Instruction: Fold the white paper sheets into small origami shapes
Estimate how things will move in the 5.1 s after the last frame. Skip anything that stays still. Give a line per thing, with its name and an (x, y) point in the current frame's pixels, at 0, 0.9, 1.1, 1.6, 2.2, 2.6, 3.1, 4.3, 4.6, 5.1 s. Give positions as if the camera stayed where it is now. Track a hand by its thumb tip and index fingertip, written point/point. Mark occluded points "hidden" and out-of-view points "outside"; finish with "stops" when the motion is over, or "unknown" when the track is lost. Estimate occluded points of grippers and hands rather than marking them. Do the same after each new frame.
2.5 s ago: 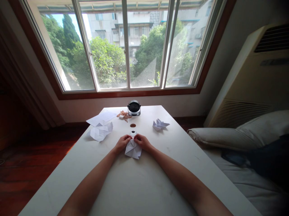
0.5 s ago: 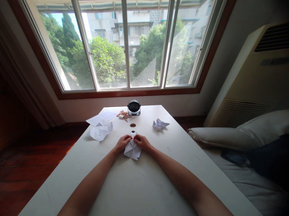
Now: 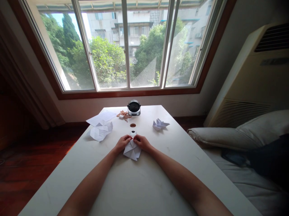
folded white origami paper: (132, 150) (132, 150) (132, 150) (132, 150) (132, 150) (132, 151) (134, 149) (133, 140) (130, 136) (134, 138)
left hand: (132, 139)/(133, 140) (132, 139)/(133, 140) (132, 139)/(133, 140) (132, 139)/(133, 140) (132, 139)/(133, 140) (132, 139)/(133, 140) (132, 140)/(133, 141) (128, 136)/(128, 137) (124, 133)/(124, 134) (130, 136)/(131, 137)
right hand: (134, 141)/(134, 141) (134, 141)/(134, 141) (134, 141)/(134, 141) (134, 141)/(134, 141) (134, 141)/(134, 141) (134, 141)/(134, 141) (136, 138)/(135, 139) (138, 135)/(138, 136) (137, 135)/(139, 133) (138, 135)/(138, 136)

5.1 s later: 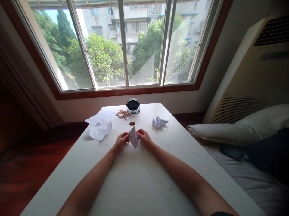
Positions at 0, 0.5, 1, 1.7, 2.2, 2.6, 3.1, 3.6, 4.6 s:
folded white origami paper: (133, 137) (136, 137) (133, 135) (138, 142) (138, 143) (139, 143) (136, 137) (132, 135) (134, 136)
left hand: (129, 135)/(130, 135) (134, 138)/(135, 138) (132, 136)/(131, 136) (135, 140)/(134, 143) (135, 140)/(134, 144) (136, 140)/(135, 144) (133, 136)/(133, 140) stops
right hand: (137, 133)/(137, 134) (139, 131)/(140, 135) (135, 135)/(134, 135) (137, 133)/(138, 138) (139, 132)/(139, 137) (139, 131)/(138, 136) (138, 131)/(138, 136) (133, 137)/(133, 140) (137, 132)/(135, 135)

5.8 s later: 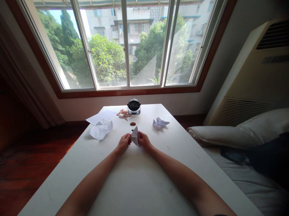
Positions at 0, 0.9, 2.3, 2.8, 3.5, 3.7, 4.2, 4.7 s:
left hand: (131, 135)/(132, 139) (133, 136)/(133, 139) (130, 135)/(129, 131) (130, 136)/(130, 135) (133, 136)/(132, 133) (129, 134)/(129, 132) (130, 136)/(130, 137) (131, 136)/(130, 137)

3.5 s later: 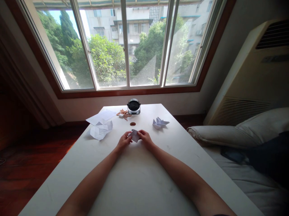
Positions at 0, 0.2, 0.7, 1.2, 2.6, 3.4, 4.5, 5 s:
folded white origami paper: (135, 136) (133, 135) (133, 138) (133, 138) (133, 142) (132, 141) (134, 140) (136, 140)
left hand: (133, 136)/(132, 133) (130, 134)/(129, 132) (130, 136)/(130, 137) (131, 136)/(130, 137) (131, 137)/(132, 136) (130, 136)/(130, 137) (131, 137)/(132, 139) (132, 138)/(133, 140)

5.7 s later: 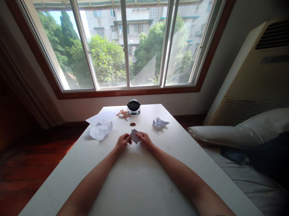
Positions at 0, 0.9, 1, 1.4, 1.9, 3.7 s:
right hand: (137, 134)/(136, 137) (135, 138)/(135, 140) (135, 138)/(135, 140) (135, 139)/(135, 139) stops

